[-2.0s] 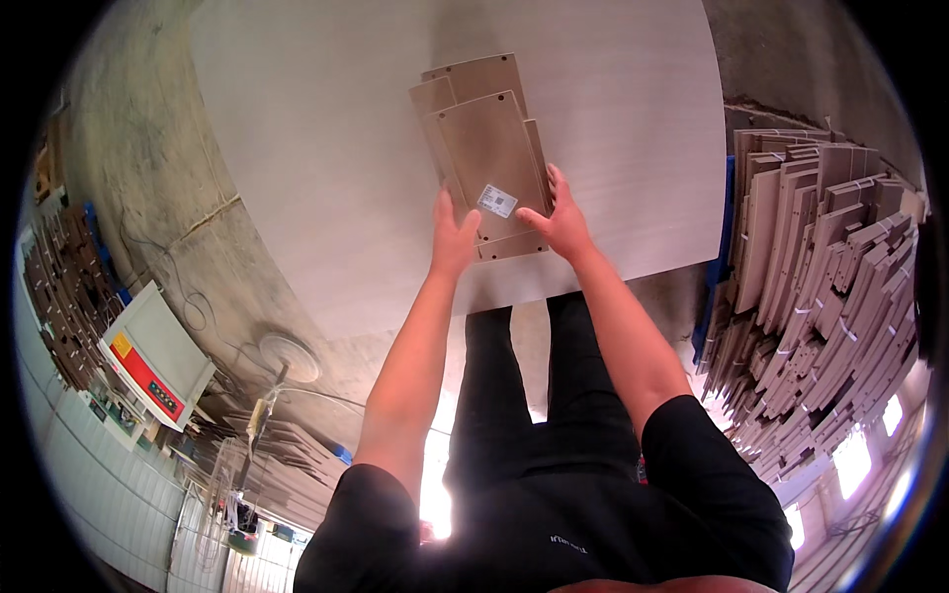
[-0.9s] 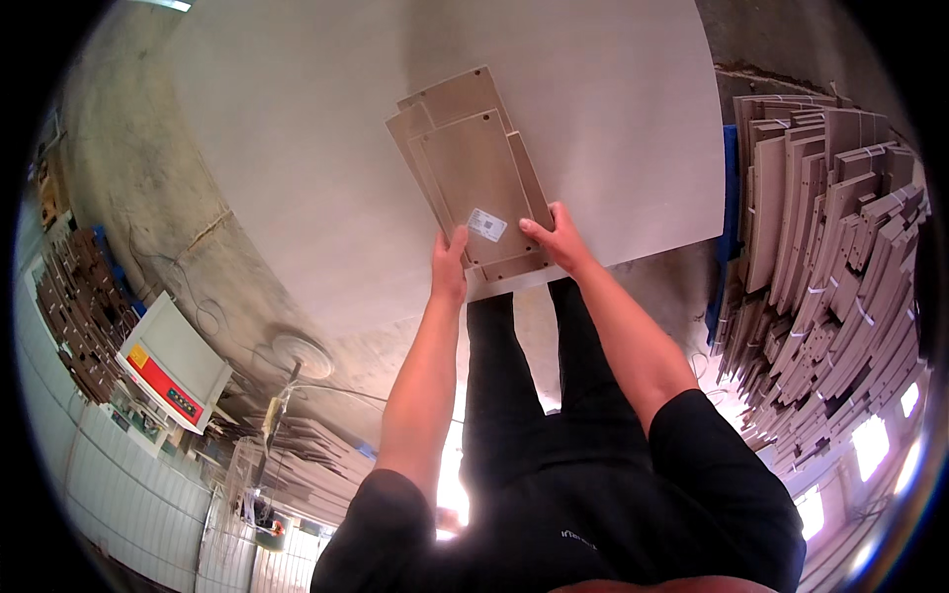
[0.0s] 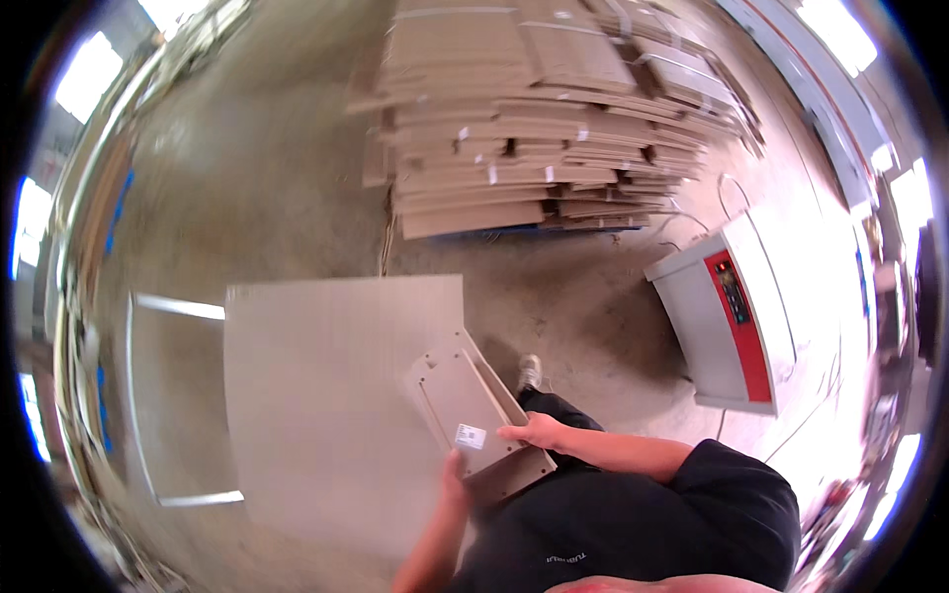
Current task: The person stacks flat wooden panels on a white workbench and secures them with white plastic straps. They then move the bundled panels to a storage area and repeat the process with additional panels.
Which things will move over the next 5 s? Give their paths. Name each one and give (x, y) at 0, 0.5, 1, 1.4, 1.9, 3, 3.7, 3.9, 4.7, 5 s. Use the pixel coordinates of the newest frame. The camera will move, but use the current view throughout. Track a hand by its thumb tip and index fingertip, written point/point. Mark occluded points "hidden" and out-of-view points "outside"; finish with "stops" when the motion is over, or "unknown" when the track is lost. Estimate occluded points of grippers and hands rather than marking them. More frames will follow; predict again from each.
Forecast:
stack of brown wooden panels: (474, 415) (697, 341) (786, 326) (803, 313) (797, 320) (803, 339) stops
white plastic strap: hidden hidden (669, 192) (669, 192) (669, 192) (669, 192) (684, 206) (676, 198) (822, 293) (823, 307)
left hand: (452, 451)/(468, 443) (647, 367)/(648, 375) (771, 318)/(759, 328) (800, 301)/(788, 309) (786, 313)/(769, 303) (801, 333)/(789, 330) (719, 207)/(707, 201) (710, 196)/(705, 200) (845, 240)/(849, 243) (845, 216)/(847, 212)
right hand: (500, 435)/(514, 439) (691, 385)/(670, 388) (775, 352)/(757, 353) (795, 334)/(778, 336) (785, 346)/(782, 354) (777, 385)/(770, 390) (777, 407)/(770, 409) (792, 382)/(788, 383) (827, 357)/(827, 353) (811, 400)/(808, 402)

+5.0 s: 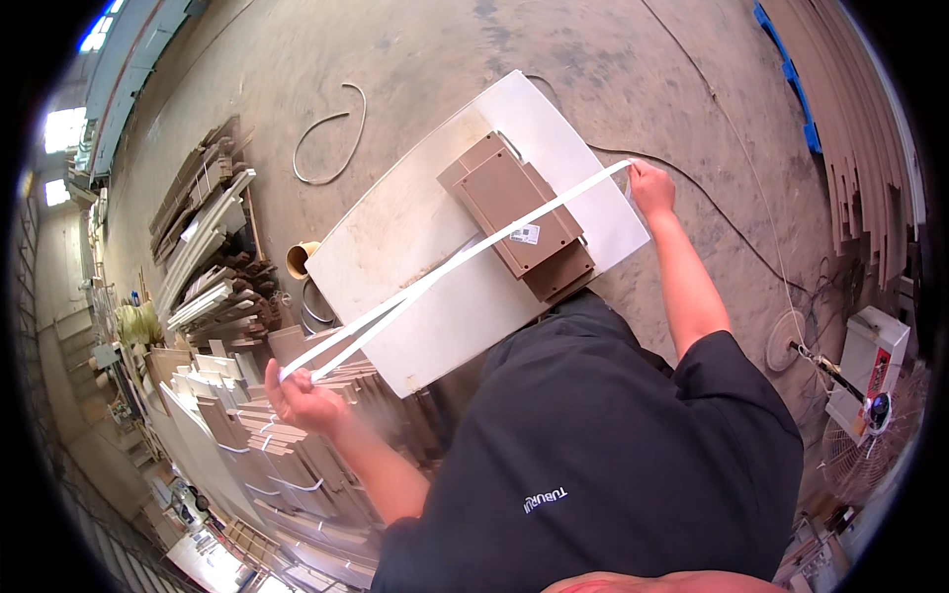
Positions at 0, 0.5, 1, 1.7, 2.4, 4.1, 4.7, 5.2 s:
stack of brown wooden panels: (516, 213) (516, 213) (516, 213) (517, 211) (516, 213) (499, 229) (481, 240) (483, 234)
white plastic strap: (457, 261) (443, 248) (445, 228) (504, 162) (504, 162) (488, 229) (472, 235) (478, 233)
left hand: (287, 375)/(271, 360) (281, 375)/(266, 361) (339, 356)/(328, 348) (468, 273)/(464, 252) (515, 329)/(504, 310) (504, 316)/(509, 313) (418, 281)/(411, 271) (425, 323)/(420, 318)
right hand: (628, 166)/(629, 163) (567, 171)/(566, 174) (559, 180)/(560, 177) (553, 244)/(569, 209) (556, 241)/(568, 214) (529, 237)/(548, 255) (502, 259)/(509, 271) (515, 246)/(519, 260)

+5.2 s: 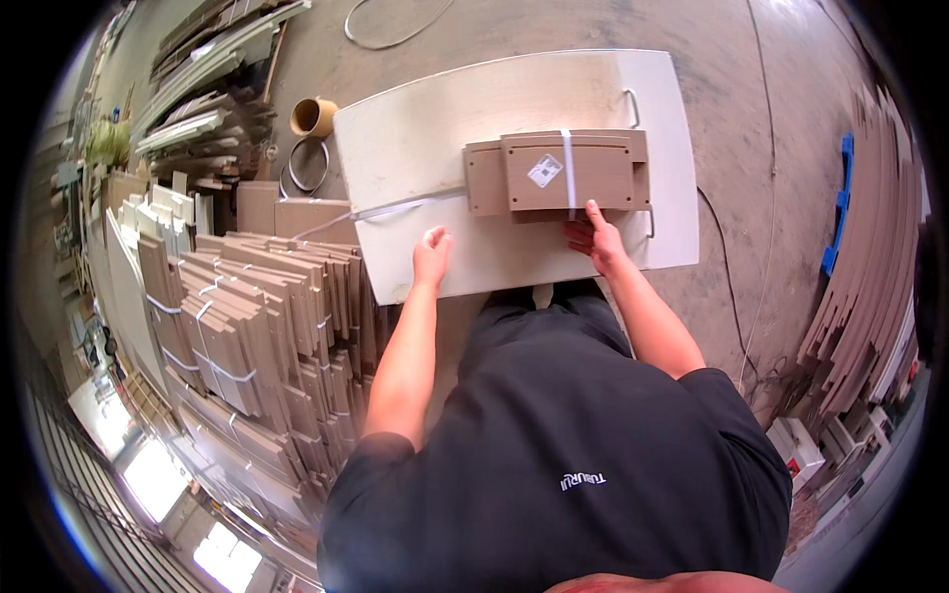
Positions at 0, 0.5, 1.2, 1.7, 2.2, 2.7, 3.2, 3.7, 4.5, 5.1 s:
white plastic strap: (371, 213) (371, 213) (582, 183) (600, 199) (563, 161) (552, 164) (545, 180) (553, 177) stops
left hand: (449, 234)/(443, 225) (359, 211)/(366, 221) (482, 222)/(498, 207) (338, 229)/(329, 212) (361, 217)/(344, 202) (388, 210)/(370, 191) (411, 222)/(399, 201) (470, 202)/(467, 188) (480, 315)/(476, 302) (507, 312)/(502, 301)
right hand: (591, 202)/(576, 216) (612, 206)/(602, 224) (549, 208)/(539, 195) (723, 189)/(722, 183) (649, 159)/(646, 155) (633, 167)/(629, 167) (637, 166)/(632, 166) (637, 184)/(635, 183) (641, 184)/(641, 182) (622, 180)/(632, 168)

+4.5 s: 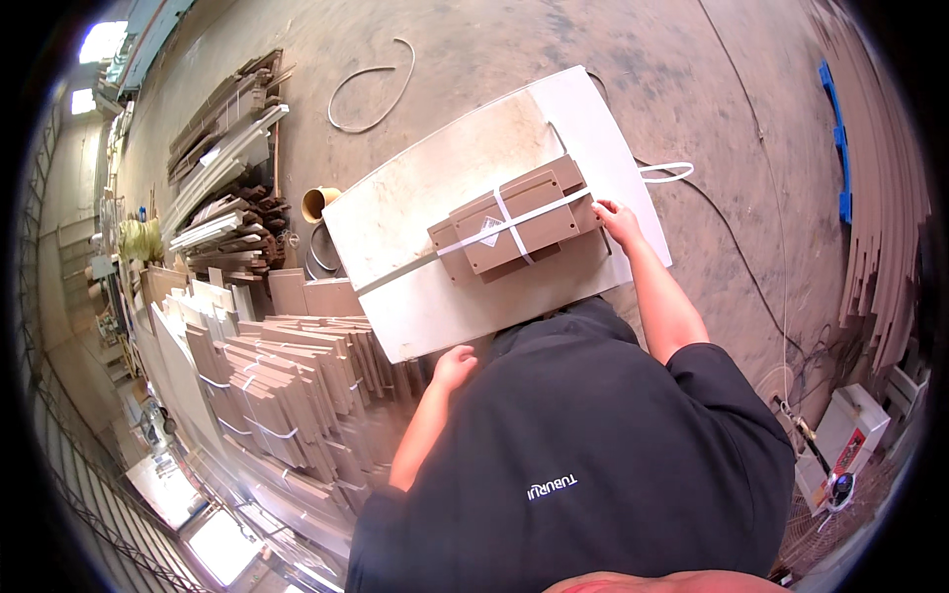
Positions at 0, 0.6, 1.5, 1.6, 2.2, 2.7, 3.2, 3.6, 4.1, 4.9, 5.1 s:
stack of brown wooden panels: (515, 219) (511, 225) (500, 238) (499, 254) (458, 369) (432, 400) (350, 365) (318, 308) (336, 299) (343, 297) (335, 297)
white plastic strap: (510, 224) (510, 224) (504, 237) (501, 252) (451, 353) (427, 387) (351, 356) (312, 300) (334, 300) (347, 294) (336, 296)
white plastic strap: (515, 221) (515, 221) (507, 222) (505, 231) (491, 313) (463, 358) (381, 340) (341, 299) (353, 300) (353, 294) (345, 297)
left hand: (474, 360)/(471, 349) (494, 354)/(491, 345) (516, 335)/(519, 330) (521, 312)/(526, 304) (488, 373)/(489, 353) (457, 414)/(468, 389) (409, 396)/(413, 390) (363, 332)/(367, 323) (374, 306)/(380, 297) (376, 294)/(397, 284) (371, 294)/(388, 284)
right hand: (594, 205)/(597, 202) (561, 211)/(574, 195) (556, 209)/(583, 205) (565, 230)/(589, 228) (513, 343)/(524, 326) (470, 355)/(478, 353) (386, 343)/(390, 341) (373, 256)/(392, 228) (397, 272)/(409, 223) stops

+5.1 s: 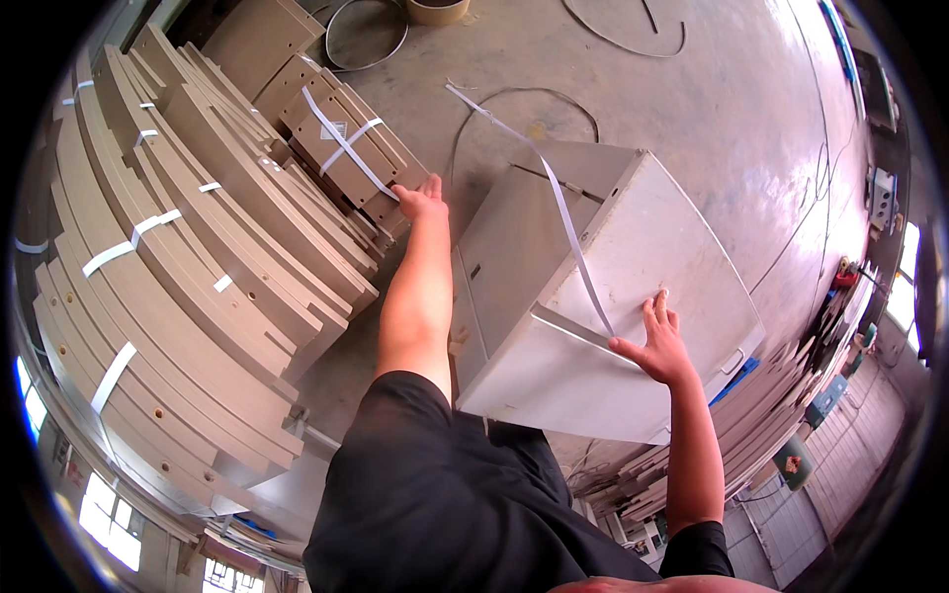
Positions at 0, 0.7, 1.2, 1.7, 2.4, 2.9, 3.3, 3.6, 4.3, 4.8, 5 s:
stack of brown wooden panels: (350, 147) (342, 134) (341, 124) (343, 121) (281, 58) (268, 48) (261, 51) (261, 51) hidden hidden hidden
white plastic strap: (348, 144) (345, 131) (335, 136) (346, 124) (273, 54) (255, 43) (245, 41) (245, 41) hidden hidden hidden
white plastic strap: (346, 147) (339, 132) (327, 110) (329, 109) (272, 56) (261, 49) (256, 61) (256, 61) hidden hidden hidden
left hand: (391, 186)/(415, 188) (424, 164)/(418, 134) (367, 178)/(390, 136) (377, 176)/(393, 149) (320, 99)/(323, 80) (305, 74)/(304, 54) (441, 125)/(436, 120) (533, 174)/(532, 162) (540, 504)/(538, 496) (566, 515)/(568, 507) (570, 522)/(571, 514)
right hand: (613, 346)/(656, 302) (632, 211)/(644, 225) (627, 205)/(640, 220) (630, 208)/(641, 222) (636, 211)/(643, 224) (643, 218)/(649, 228) (630, 204)/(640, 219) (627, 194)/(636, 208) (584, 368)/(569, 365) (525, 482)/(518, 473) (515, 510)/(509, 501)

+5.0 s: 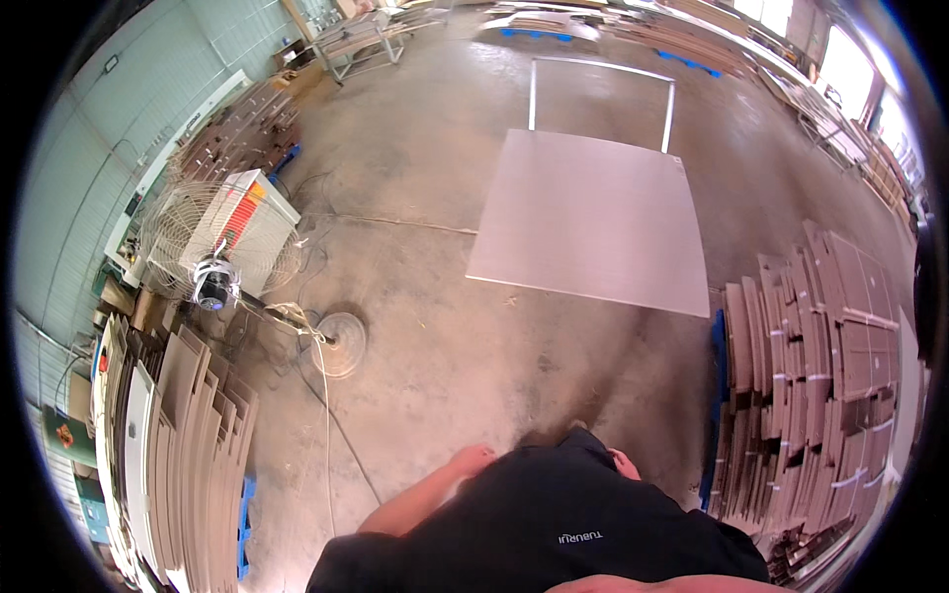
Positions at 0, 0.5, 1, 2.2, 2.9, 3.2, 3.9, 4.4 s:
board-topped cart with metal handle: (593, 212) (593, 212) (593, 212) (593, 212) (593, 212) (562, 68) (562, 54) (569, 44)
left hand: (491, 456)/(490, 459) (433, 402)/(430, 405) (394, 292)/(396, 297) (415, 131)/(415, 135) (467, 69)/(470, 73) (441, 78)/(441, 81) (493, 47)/(493, 49) (504, 43)/(504, 45)
right hand: (607, 455)/(605, 449) (560, 363)/(561, 370) (492, 236)/(497, 250) (495, 145)/(493, 154) (513, 84)/(514, 93) (535, 63)/(540, 76) (533, 60)/(537, 66) (531, 48)/(533, 52)

